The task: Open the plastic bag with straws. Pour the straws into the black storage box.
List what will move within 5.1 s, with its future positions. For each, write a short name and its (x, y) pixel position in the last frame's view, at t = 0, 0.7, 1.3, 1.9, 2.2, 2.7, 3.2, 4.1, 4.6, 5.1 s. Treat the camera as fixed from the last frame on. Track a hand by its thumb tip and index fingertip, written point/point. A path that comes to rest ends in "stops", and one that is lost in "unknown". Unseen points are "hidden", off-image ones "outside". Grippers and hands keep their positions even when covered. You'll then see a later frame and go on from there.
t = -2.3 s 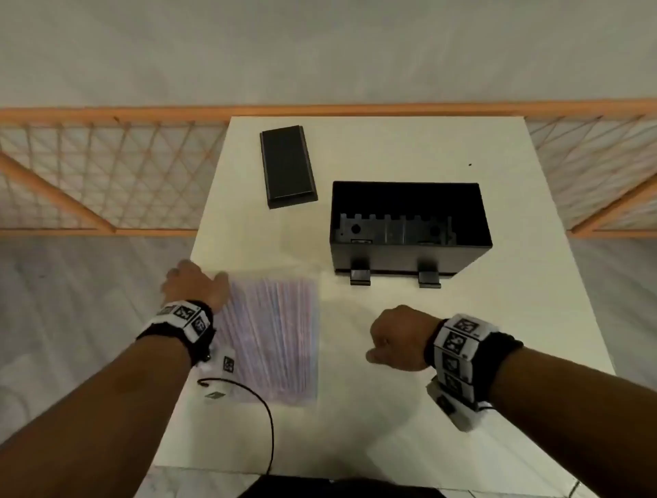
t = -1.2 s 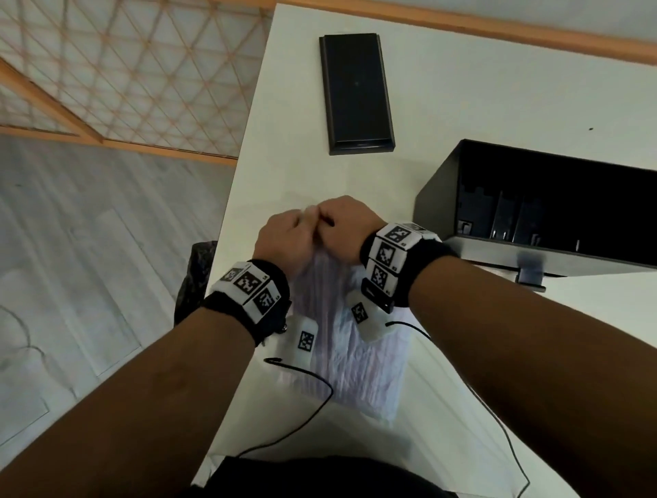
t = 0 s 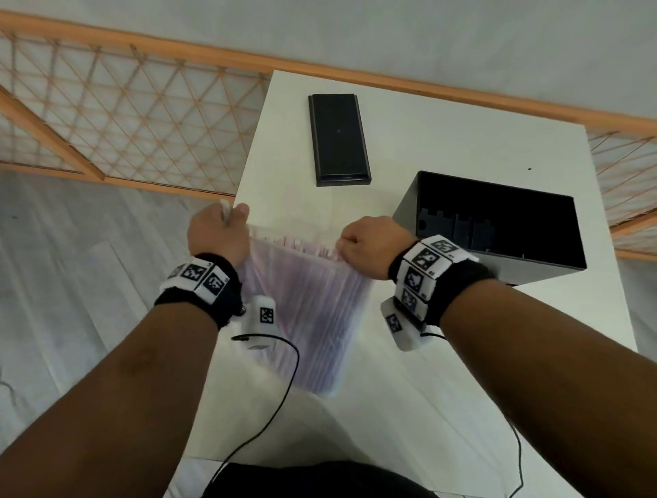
clear plastic bag: (303, 306) (357, 230) (361, 177) (417, 141) (449, 124) (496, 91) (510, 104) (512, 180) (508, 177) (558, 144)
bunch of pink and blue straws: (305, 310) (367, 234) (383, 178) (477, 163) (545, 158) (602, 76) (595, 109) (585, 193) (604, 180) outside
left hand: (241, 202)/(235, 230) (309, 155)/(317, 174) (314, 144)/(353, 161) (429, 90)/(446, 126) (487, 115)/(494, 138) (551, 184)/(466, 103) (499, 221)/(490, 135) (508, 239)/(475, 143) (522, 241)/(514, 179) (573, 105)/(497, 94)
right hand: (335, 239)/(348, 257) (407, 205)/(396, 235) (419, 130)/(381, 132) (475, 87)/(475, 136) (511, 97)/(506, 134) (514, 168)/(504, 113) (506, 193)/(524, 116) (513, 249)/(526, 176) (496, 243)/(504, 181) (587, 186)/(596, 111)

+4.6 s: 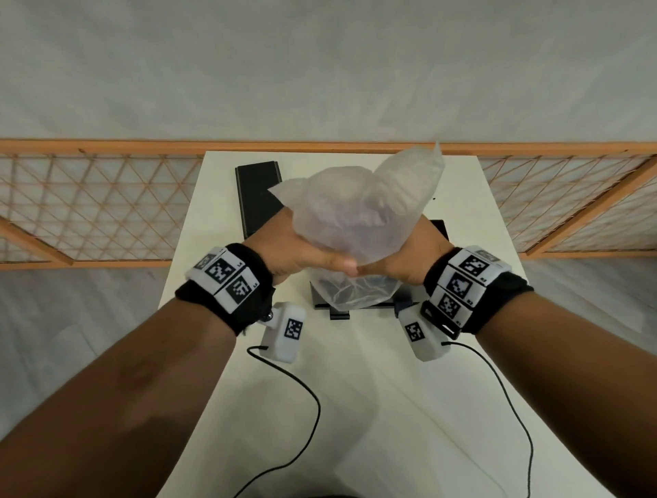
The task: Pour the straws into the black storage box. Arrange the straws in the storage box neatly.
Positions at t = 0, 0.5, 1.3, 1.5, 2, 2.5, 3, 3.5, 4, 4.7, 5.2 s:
clear plastic bag: (359, 218) (351, 190) (349, 169) (343, 164) (338, 141) (345, 85) (366, 58) (374, 11) (363, 73) (272, 247) hidden
bunch of pink and blue straws: (354, 221) (349, 240) (352, 246) (345, 244) (351, 249) stops
left hand: (353, 270)/(356, 220) (309, 177)/(303, 166) (335, 199)/(338, 177) (343, 184)/(339, 176) (324, 183)/(326, 168) (302, 182)/(319, 170) (329, 123)/(245, 83) (315, 6)/(318, 115) (417, 181)/(312, 19) (259, 254)/(256, 246) (310, 305)/(280, 267)
right hand: (346, 273)/(346, 223) (364, 224)/(379, 167) (386, 148)/(375, 157) (381, 144)/(369, 151) (379, 112)/(369, 141) (411, 47)/(397, 93) (429, 5)/(414, 38) (436, 38)/outside (363, 126)/(370, 154) (449, 197)/(464, 184) (451, 269)/(509, 236)

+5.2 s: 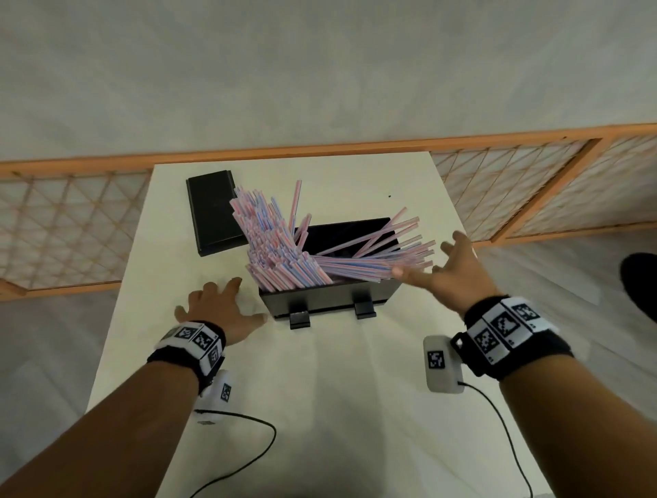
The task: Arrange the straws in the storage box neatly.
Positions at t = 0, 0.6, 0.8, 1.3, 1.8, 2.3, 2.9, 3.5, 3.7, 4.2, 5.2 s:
bunch of pink and blue straws: (298, 254) (297, 250) (299, 248) (279, 238) (273, 239) (284, 250) (282, 279) stops
black storage box: (332, 275) (332, 275) (332, 275) (332, 275) (332, 275) (335, 272) (341, 295) (337, 304) stops
left hand: (267, 316)/(235, 279) (296, 303)/(274, 230) (301, 302)/(275, 230) (301, 295)/(273, 235) (313, 280)/(274, 232) (316, 313)/(288, 254) (292, 329)/(286, 291) (289, 317)/(224, 221) (272, 251)/(212, 189) (308, 211)/(303, 217) (199, 217)/(202, 230)
right hand: (391, 267)/(451, 229) (344, 266)/(355, 243) (332, 261)/(363, 205) (268, 240)/(285, 205) (274, 240)/(271, 214) (341, 298)/(343, 250) (295, 333)/(326, 278) (307, 246)/(292, 238) (309, 245)/(300, 248) (290, 204)/(288, 201) (339, 310)/(336, 276)

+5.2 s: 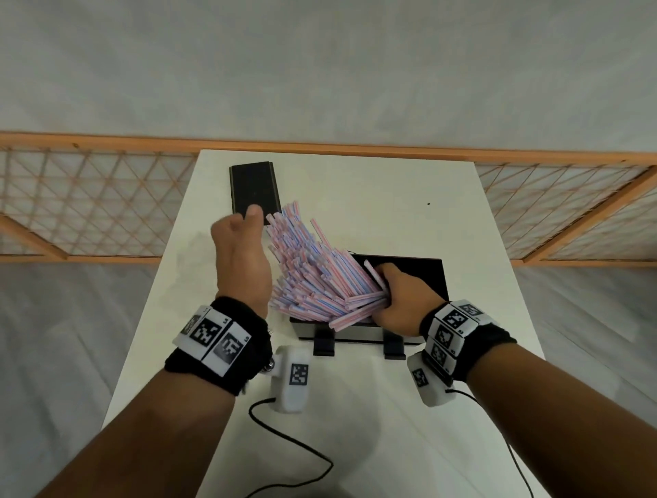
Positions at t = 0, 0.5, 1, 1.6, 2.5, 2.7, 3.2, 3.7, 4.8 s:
bunch of pink and blue straws: (320, 275) (321, 272) (326, 273) (330, 271) (325, 269) (331, 269) (326, 266) (325, 263) (328, 270)
left hand: (254, 206)/(252, 219) (267, 211)/(276, 227) (287, 232)/(297, 254) (285, 229)/(274, 244) (280, 234)/(277, 258) (278, 238)/(271, 255) (286, 238)/(273, 255) (287, 231)/(263, 244) (283, 253)/(274, 252)
right hand: (373, 314)/(371, 279) (365, 284)/(356, 266) (360, 329)/(368, 327) (347, 334)/(341, 320) (356, 348)/(369, 335) (346, 349)/(352, 332) (326, 329)/(341, 312) (315, 330)/(324, 308) (377, 304)/(398, 307)

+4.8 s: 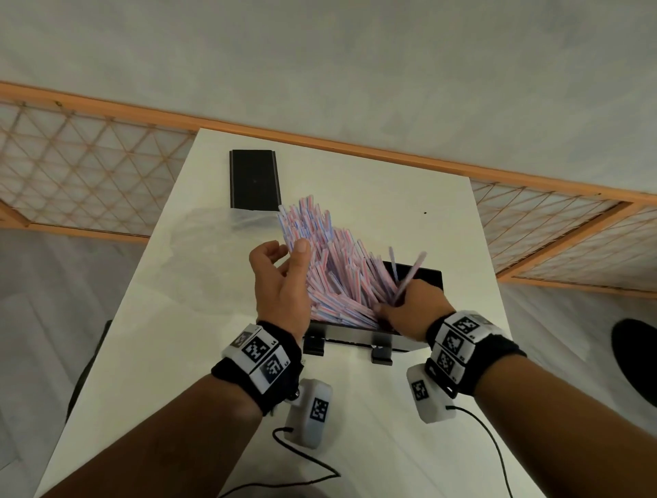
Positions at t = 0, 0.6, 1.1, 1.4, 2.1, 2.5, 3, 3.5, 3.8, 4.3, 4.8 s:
bunch of pink and blue straws: (337, 269) (336, 271) (329, 271) (329, 264) (332, 265) (350, 255) (340, 255) (341, 263) (341, 262) (350, 261) (348, 261)
left hand: (298, 247)/(283, 244) (292, 240)/(282, 246) (295, 242)/(285, 246) (295, 242)/(286, 246) (297, 239)/(290, 246) (330, 217)/(310, 216) (301, 222)/(289, 229) (295, 228)/(278, 240) (295, 231)/(273, 242) (304, 234)/(282, 245) (327, 246)/(292, 246)
right hand: (377, 306)/(398, 311) (399, 301)/(419, 296) (361, 312)/(364, 292) (369, 283)/(363, 266) (335, 328)/(347, 317) (329, 322)/(338, 287) (321, 328)/(337, 317) (352, 353)/(359, 331) (338, 350)/(350, 337) (327, 344)/(334, 310) (321, 338)/(337, 327)

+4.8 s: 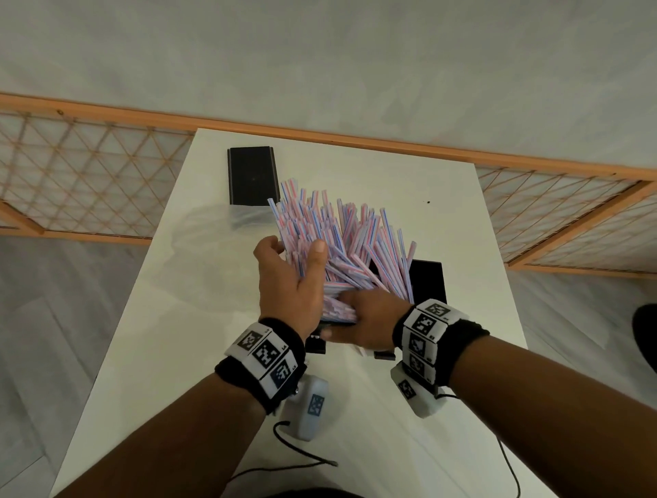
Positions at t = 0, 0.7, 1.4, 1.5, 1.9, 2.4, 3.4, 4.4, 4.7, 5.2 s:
left hand: (321, 240)/(287, 241) (296, 238)/(282, 243) (305, 238)/(281, 237) (307, 235)/(281, 236) (248, 216)/(278, 232) (255, 222)/(285, 238) (283, 219)/(282, 235) (290, 216)/(287, 224) (310, 234)/(284, 236) (310, 249)/(281, 240)
right hand: (320, 334)/(336, 321) (362, 347)/(379, 326) (339, 346)/(342, 306) (339, 343)/(348, 310) (333, 334)/(336, 305) (320, 326)/(325, 284) (346, 341)/(369, 325) (309, 335)/(315, 311) (299, 318)/(319, 291) (410, 334)/(434, 299)

